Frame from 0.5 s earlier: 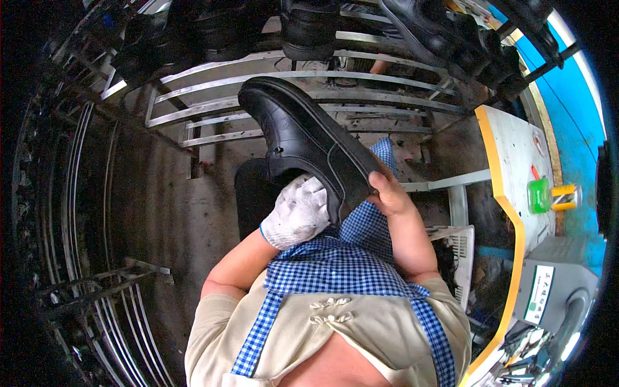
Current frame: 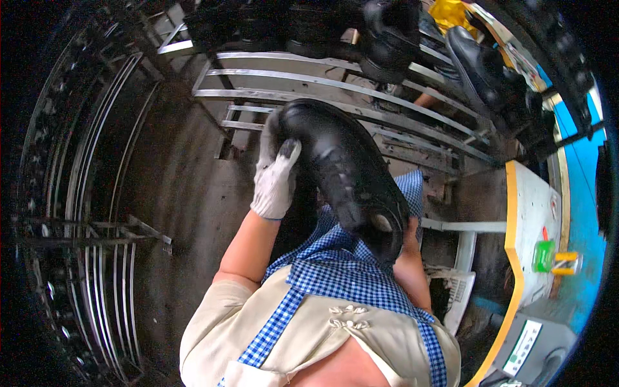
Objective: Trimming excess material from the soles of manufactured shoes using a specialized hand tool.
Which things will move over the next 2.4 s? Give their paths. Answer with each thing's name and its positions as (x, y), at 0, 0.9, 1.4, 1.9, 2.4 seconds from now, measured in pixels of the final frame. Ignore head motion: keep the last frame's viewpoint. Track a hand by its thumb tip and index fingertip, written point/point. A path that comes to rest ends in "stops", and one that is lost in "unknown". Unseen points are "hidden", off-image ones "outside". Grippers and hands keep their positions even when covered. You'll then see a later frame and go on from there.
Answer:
black leather shoe: (343, 174) (339, 212) (343, 221) (343, 234) (346, 229)
trimming knife with yellow-wrapped handle: hidden (374, 182) (384, 217) (380, 232) (400, 210)
left hand: (303, 148)/(280, 113) (351, 198)/(349, 153) (362, 213)/(367, 169) (372, 232)/(382, 189) (372, 224)/(376, 180)
right hand: (409, 214)/(383, 199) (394, 199)/(383, 183) (399, 213)/(389, 196) (404, 222)/(405, 216) (405, 210)/(410, 201)

